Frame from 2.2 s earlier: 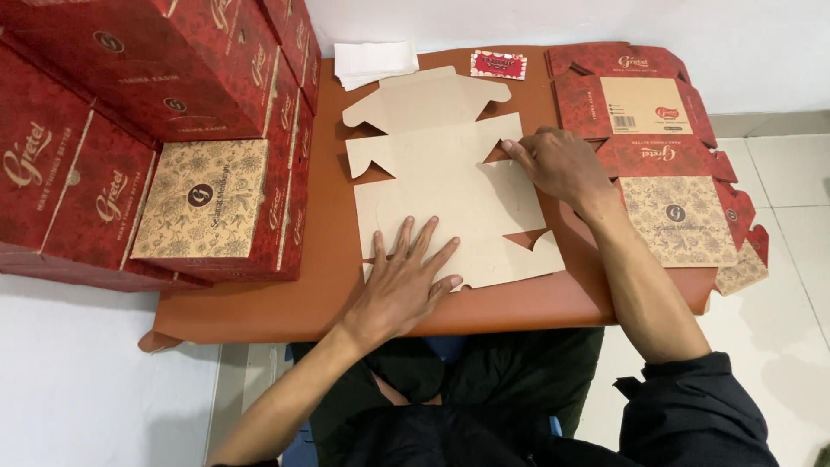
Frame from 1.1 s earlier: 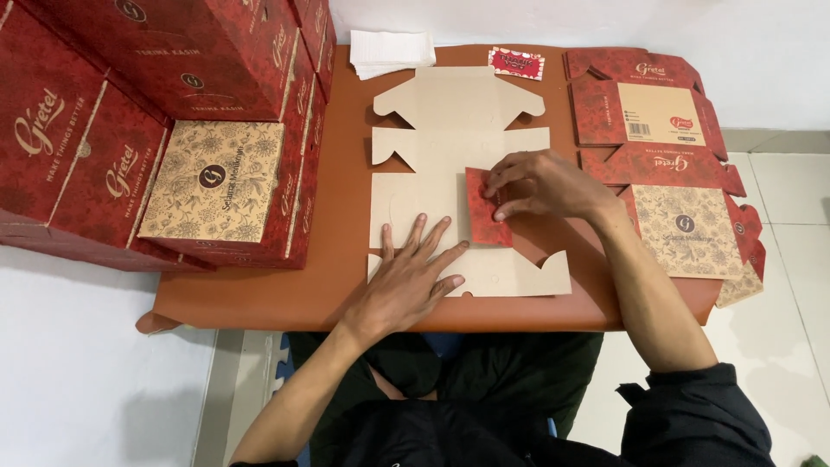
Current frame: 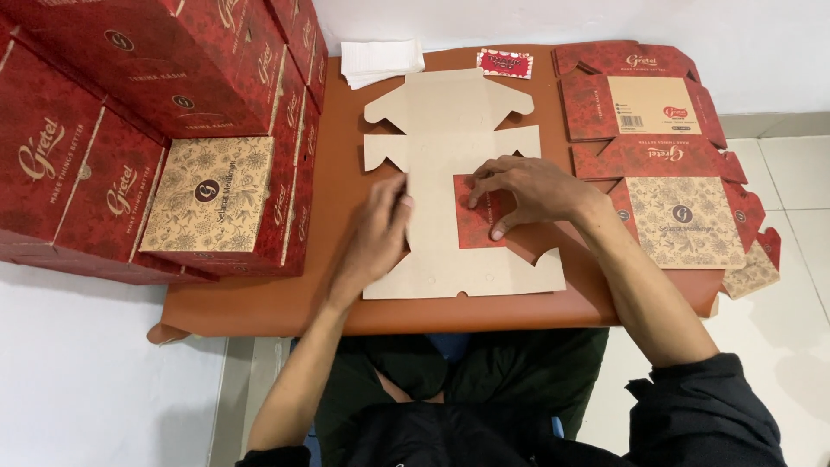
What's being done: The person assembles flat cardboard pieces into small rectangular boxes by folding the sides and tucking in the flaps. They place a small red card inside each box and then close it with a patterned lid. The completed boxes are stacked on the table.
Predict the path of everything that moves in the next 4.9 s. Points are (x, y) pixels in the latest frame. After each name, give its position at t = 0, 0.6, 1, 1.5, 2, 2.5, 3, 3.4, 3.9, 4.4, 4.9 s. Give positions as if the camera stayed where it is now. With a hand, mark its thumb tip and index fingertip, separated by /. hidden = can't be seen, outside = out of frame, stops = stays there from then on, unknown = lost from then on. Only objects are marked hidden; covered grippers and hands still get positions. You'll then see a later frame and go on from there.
red cardboard box with patterned lid: (454, 191) (452, 190) (454, 190) (449, 204) (501, 183) (500, 184) (484, 165) (486, 155) (480, 150) stops
left hand: (408, 197)/(407, 175) (462, 252)/(441, 204) (442, 245)/(422, 199) (389, 249)/(407, 209) (422, 159)/(437, 158) (392, 289)/(423, 234) (421, 211)/(434, 192) (446, 200)/(453, 184) (443, 196)/(445, 186) (452, 203)/(450, 193) (450, 200)/(445, 190)
right hand: (492, 245)/(475, 206) (493, 244)/(474, 203) (504, 146)/(509, 117) (516, 165)/(502, 127) (560, 227)/(609, 179) (512, 232)/(502, 197) (466, 199)/(458, 197) (462, 198)/(453, 188) (466, 193)/(461, 186) (459, 194)/(458, 188) (570, 236)/(528, 191)

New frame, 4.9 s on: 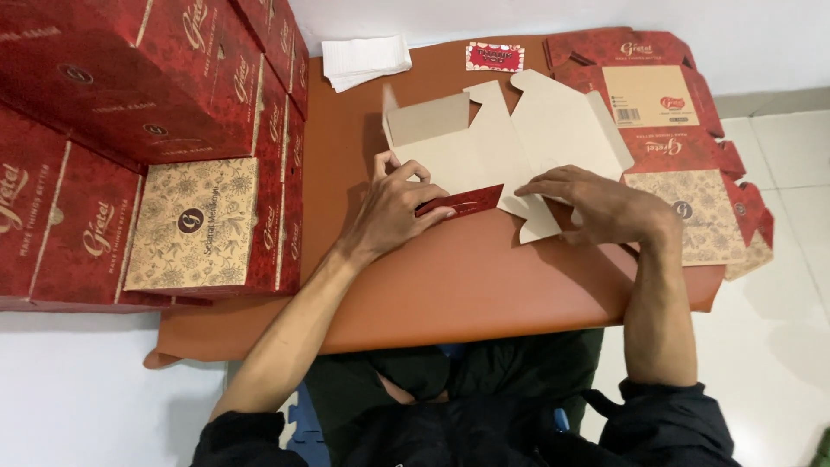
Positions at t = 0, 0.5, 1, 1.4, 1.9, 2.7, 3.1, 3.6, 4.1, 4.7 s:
red cardboard box with patterned lid: (477, 153) (467, 156) (465, 155) (463, 155) (459, 185) (462, 175) (441, 169) (447, 158) (438, 146) (442, 143)
left hand: (448, 209)/(442, 199) (451, 215)/(447, 204) (453, 215)/(448, 206) (453, 222)/(448, 212) (389, 200)/(409, 178) (439, 254)/(465, 223) (433, 231)/(461, 221) (442, 212)/(476, 155) (420, 187)/(462, 149) (433, 222)/(430, 213)
right hand: (572, 241)/(528, 196) (489, 201)/(485, 186) (468, 213)/(467, 200) (461, 220)/(464, 206) (483, 243)/(494, 238) (491, 125)/(470, 138) (524, 184)/(483, 181) (489, 207)/(510, 202) (481, 184)/(481, 165) (490, 186)/(496, 174)

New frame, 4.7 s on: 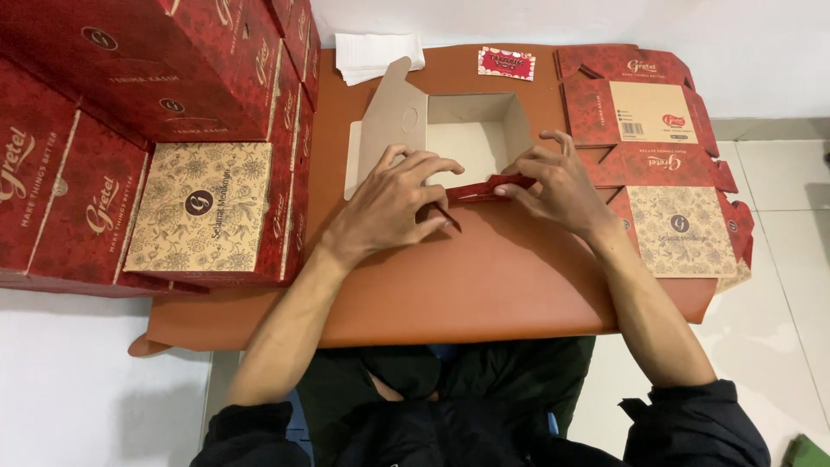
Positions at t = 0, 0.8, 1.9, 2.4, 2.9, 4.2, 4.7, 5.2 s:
red cardboard box with patterned lid: (454, 143) (454, 145) (457, 151) (464, 157) (487, 196) stops
small red card: (506, 64) (506, 64) (506, 64) (506, 64) (506, 64) (521, 115) (506, 231) (506, 231)
white folded tissue: (376, 53) (376, 53) (376, 53) (376, 53) (376, 53) (376, 53) (386, 52) (393, 55)
left hand: (441, 221)/(439, 212) (445, 189)/(440, 188) (451, 200)/(451, 190) (451, 208)/(445, 213) (420, 206)/(432, 210) (379, 147)/(397, 108) (373, 70)/(385, 64) (388, 63)/(376, 64)
right hand: (497, 189)/(504, 177) (490, 193)/(502, 179) (476, 206)/(470, 189) (465, 240)/(472, 220) (551, 76)/(542, 70) (536, 125)/(537, 118) (527, 144)/(529, 141) (527, 147)/(528, 131)

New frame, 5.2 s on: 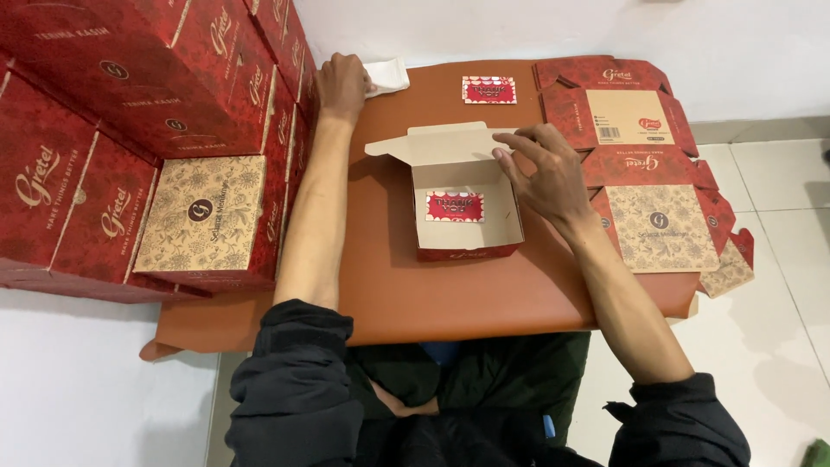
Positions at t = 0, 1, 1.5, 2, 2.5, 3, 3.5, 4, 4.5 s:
red cardboard box with patterned lid: (464, 198) (461, 201) (456, 169) (458, 200) (459, 200) (448, 202) stops
white folded tissue: (379, 75) (439, 227) (439, 227) (439, 227) (439, 227) hidden hidden hidden hidden
left hand: (377, 84)/(366, 85) (393, 131)/(370, 117) (390, 142)/(386, 92) (400, 199)/(401, 156) (410, 218)/(410, 168) (427, 227)/(445, 206) (425, 237)/(441, 217) (432, 253)/(445, 215) (416, 252)/(436, 214)
right hand: (498, 152)/(498, 137) (527, 127)/(513, 143) (539, 129)/(550, 88) (504, 200)/(515, 154) (513, 216)/(505, 170) (484, 226)/(470, 202) (477, 235)/(467, 216) (448, 243)/(442, 187) (466, 236)/(463, 191)

